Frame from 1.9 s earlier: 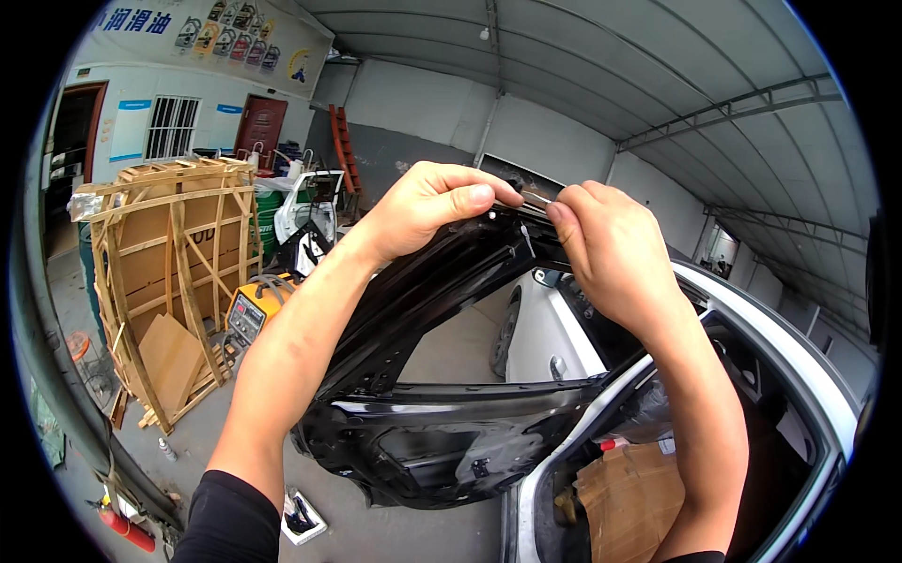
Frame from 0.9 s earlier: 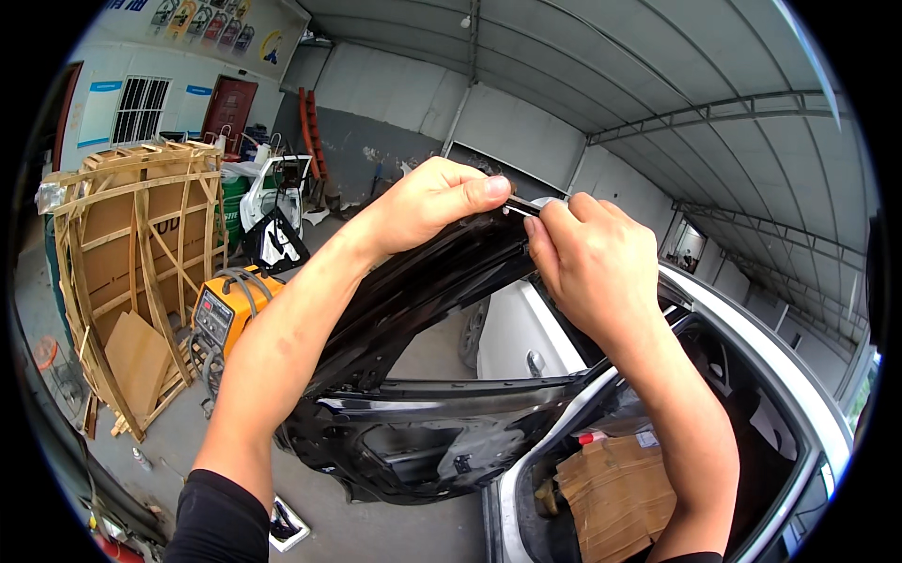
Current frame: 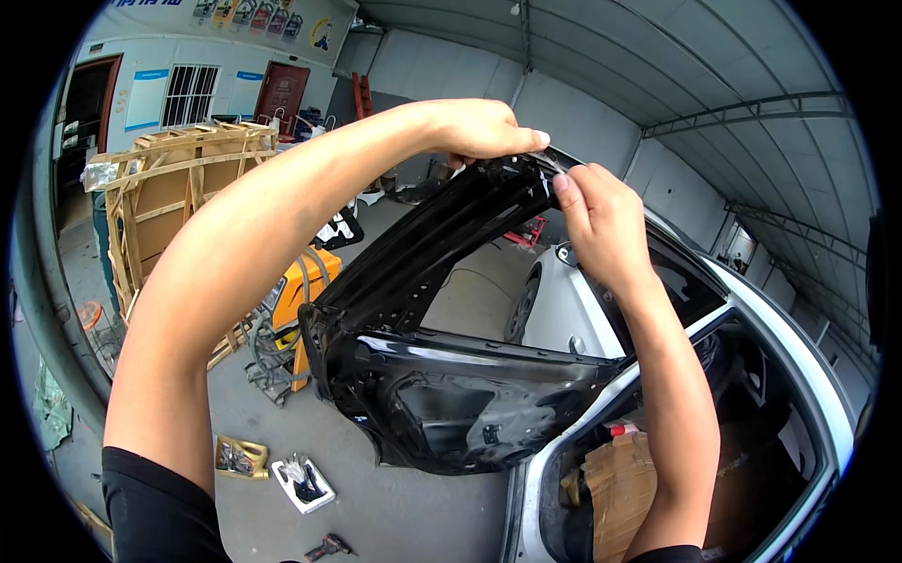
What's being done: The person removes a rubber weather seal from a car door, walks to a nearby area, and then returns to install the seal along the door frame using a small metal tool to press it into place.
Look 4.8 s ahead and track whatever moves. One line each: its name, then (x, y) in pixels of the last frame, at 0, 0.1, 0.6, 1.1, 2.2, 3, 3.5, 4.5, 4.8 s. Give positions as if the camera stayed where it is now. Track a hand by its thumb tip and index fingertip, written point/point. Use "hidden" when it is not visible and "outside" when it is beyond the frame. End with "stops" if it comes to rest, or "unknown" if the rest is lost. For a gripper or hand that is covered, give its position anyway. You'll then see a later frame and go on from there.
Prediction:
small metal pry tool: (551, 163) (554, 165) (518, 165) (511, 168) (512, 171) (509, 197) (501, 194) (499, 200) (496, 186)
black car door: (458, 355) (454, 354) (453, 360) (445, 353) (439, 350) (441, 353) stops
long black weather seal strip: (648, 220) (656, 232) (648, 230) (526, 165) (518, 168) (597, 222) (601, 224) (608, 212) (611, 210)
left hand: (553, 140)/(494, 165) (549, 141)/(486, 163) (539, 138)/(482, 163) (527, 136)/(478, 165) (526, 140)/(482, 165) (523, 140)/(477, 165) (525, 144)/(481, 166) (526, 140)/(480, 165) (521, 135)/(480, 160)
right hand: (559, 179)/(572, 195) (557, 186)/(571, 200) (529, 175)/(555, 204) (520, 178)/(550, 205) (523, 181)/(558, 205) (510, 214)/(527, 237) (495, 209)/(485, 238) (482, 217)/(454, 236) (481, 204)/(451, 224)

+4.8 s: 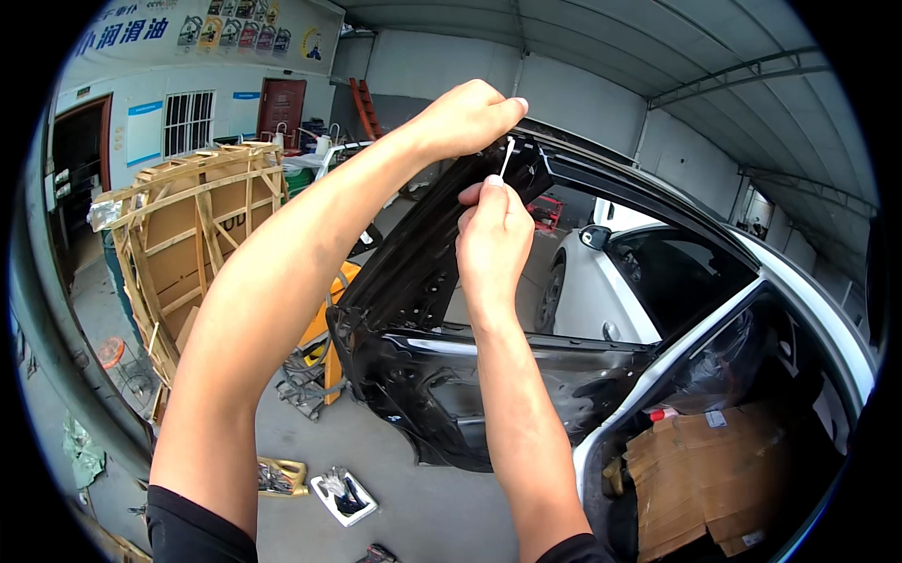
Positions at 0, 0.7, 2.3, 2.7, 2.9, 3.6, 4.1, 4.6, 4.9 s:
small metal pry tool: (506, 159) (500, 156) hidden (560, 172) (555, 157) (522, 144) stops
black car door: (472, 349) (482, 346) (481, 329) (470, 285) (458, 275) (439, 264) stops
long black weather seal strip: (634, 172) (634, 171) hidden (627, 134) (628, 138) (595, 132) (591, 129) stops
left hand: (525, 102)/(485, 134) (526, 103)/(489, 135) (553, 51)/(528, 67) (561, 83)/(520, 117) (558, 92)/(526, 128) (529, 89)/(500, 122) unknown
right hand: (493, 181)/(462, 207) (488, 175)/(457, 205) (609, 95)/(591, 106) (551, 192)/(545, 197) (545, 176)/(545, 185) (515, 165)/(512, 169) (509, 168)/(505, 172) stops

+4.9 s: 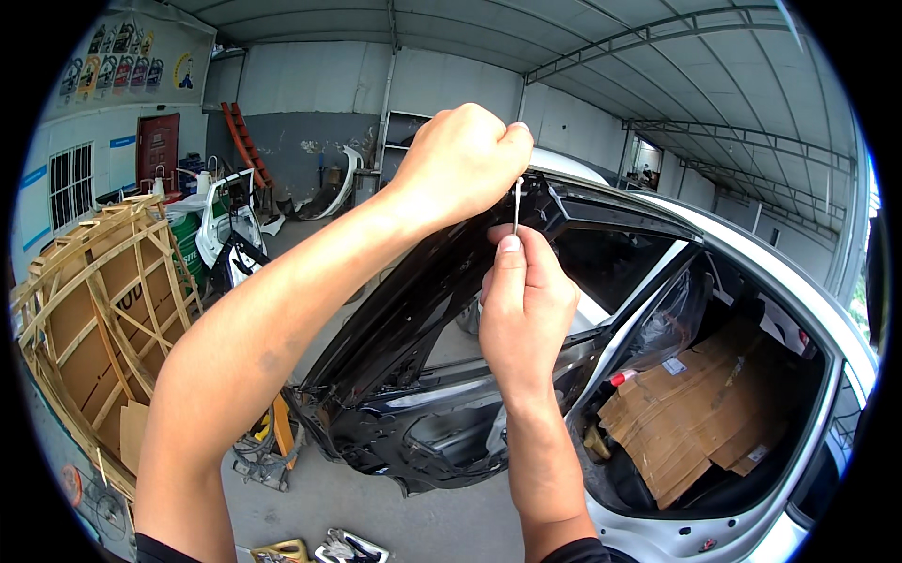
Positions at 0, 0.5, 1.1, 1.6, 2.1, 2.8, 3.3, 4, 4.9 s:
small metal pry tool: (516, 210) (519, 206) (540, 192) (560, 148) (568, 139) (562, 183) (541, 183) (556, 183) (559, 181)
long black weather seal strip: (609, 190) (614, 192) (612, 192) (555, 178) (529, 170) (559, 176) (541, 174) stops
left hand: (522, 129)/(481, 177) (519, 131)/(478, 175) (530, 130)/(487, 174) (532, 123)/(501, 169) (495, 174)/(489, 190) (501, 166)/(492, 169) (502, 167)/(495, 170) (506, 172)/(496, 180) (503, 172)/(495, 178)
right hand: (506, 241)/(495, 239) (508, 234)/(493, 238) (557, 224)/(554, 239) (530, 194)/(535, 173) (531, 189)/(543, 175) (579, 193)/(597, 216) (557, 197)/(589, 211) stops

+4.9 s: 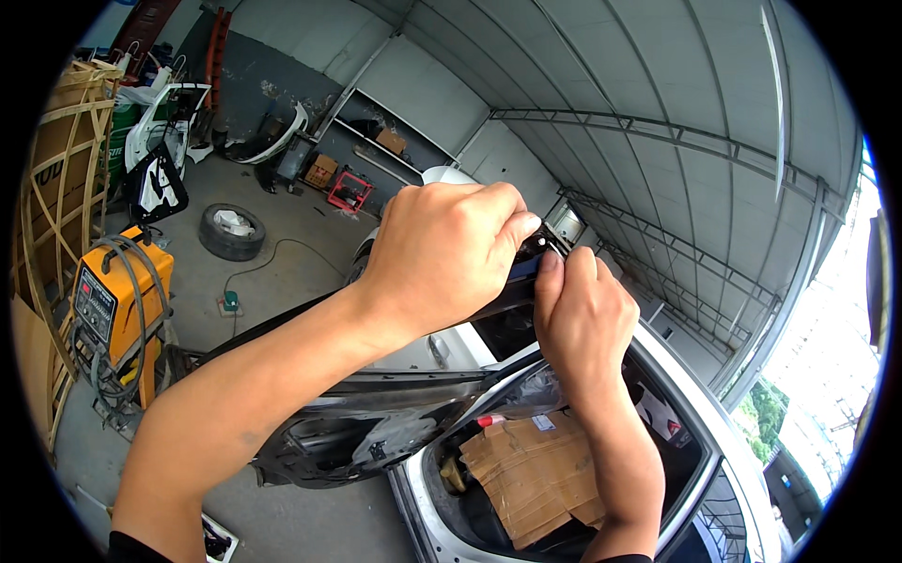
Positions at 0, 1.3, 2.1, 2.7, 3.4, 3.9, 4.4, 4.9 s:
small metal pry tool: (552, 243) (551, 244) (552, 230) (552, 218) (590, 265) (544, 241) (540, 236) (540, 248)
black car door: (374, 391) (371, 391) (413, 406) (436, 419) (468, 422) (451, 423) stops
long black weather seal strip: (560, 241) (559, 242) (537, 224) (629, 296) (591, 269) (574, 255) (560, 243) (587, 264)
left hand: (521, 218)/(508, 219) (525, 215)/(508, 219) (525, 211)/(512, 210) (518, 210)/(492, 213) (512, 200)/(473, 210) (515, 200)/(477, 217) (528, 202)/(483, 230) (531, 201)/(483, 228)
right hand: (546, 254)/(569, 281) (544, 254)/(571, 281) (546, 233)/(557, 244) (539, 227)/(549, 241) (588, 282)/(591, 289) (558, 272)/(556, 298) (551, 260)/(553, 290) (551, 276)/(552, 309)

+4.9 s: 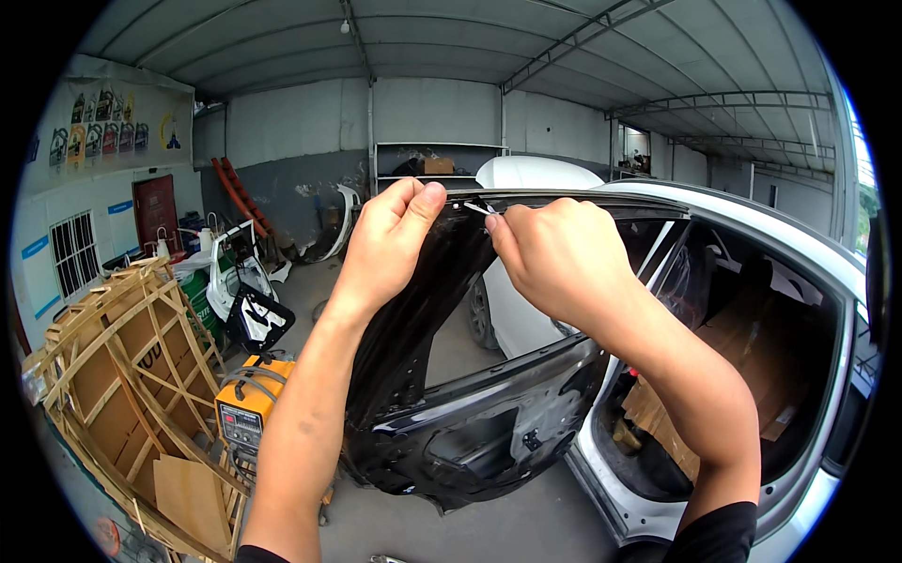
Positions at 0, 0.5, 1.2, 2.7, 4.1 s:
small metal pry tool: (479, 210) (468, 210) (481, 199) (517, 127) (469, 146)
black car door: (472, 391) (473, 393) (463, 392) (488, 391) (527, 393)
long black weather seal strip: (536, 193) (541, 193) (502, 192) (581, 194) (590, 198)
left hand: (438, 183)/(431, 224) (436, 186)/(421, 236) (438, 188)/(444, 219) (470, 177)/(479, 207) (452, 195)/(444, 220)
right hand: (500, 226)/(531, 250) (502, 247)/(517, 257) (501, 210)/(542, 230) (538, 136)/(582, 134) (491, 153)/(499, 168)

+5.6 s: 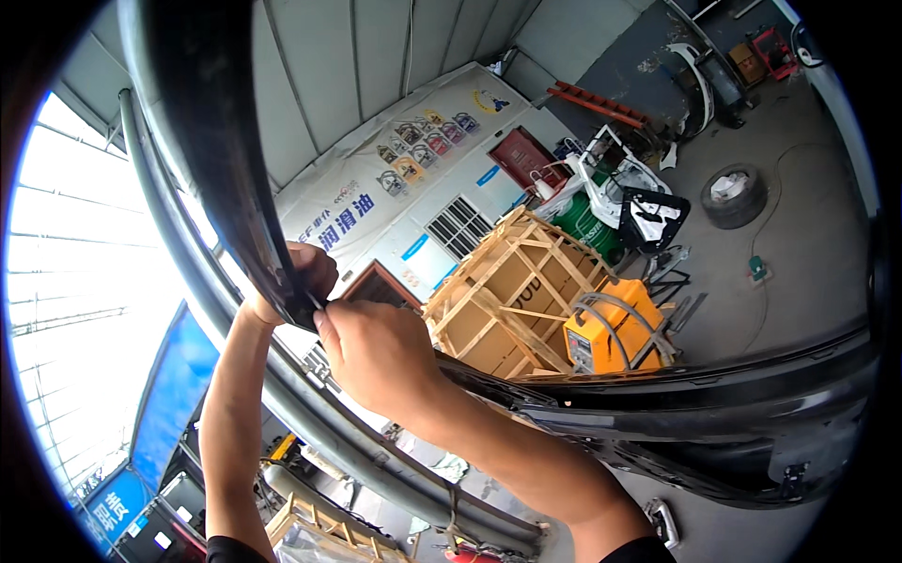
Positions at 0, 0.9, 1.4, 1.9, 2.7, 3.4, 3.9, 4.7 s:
small metal pry tool: (316, 303) (313, 302) (310, 300) (304, 296) (298, 301) (392, 303) (446, 303) hidden
black car door: (662, 408) (666, 400) (663, 401) (664, 400) (666, 415) (674, 480) (506, 502) (413, 453)
long black weather seal strip: (197, 183) (175, 187) (174, 197) (201, 171) (242, 137) (505, 50) (354, 94) (281, 237)
left hand: (311, 247)/(302, 287) (308, 249)/(300, 289) (307, 247)/(298, 289) (306, 247)/(297, 290) (287, 249)/(300, 282) (319, 245)/(348, 273) (328, 228)/(373, 263) (319, 249)/(368, 270)
right hand: (325, 317)/(343, 334) (312, 317)/(329, 342) (310, 316)/(328, 340) (307, 313)/(326, 333) (295, 321)/(308, 336) (386, 335)/(394, 332) (444, 317)/(453, 310) (460, 313)/(471, 304)

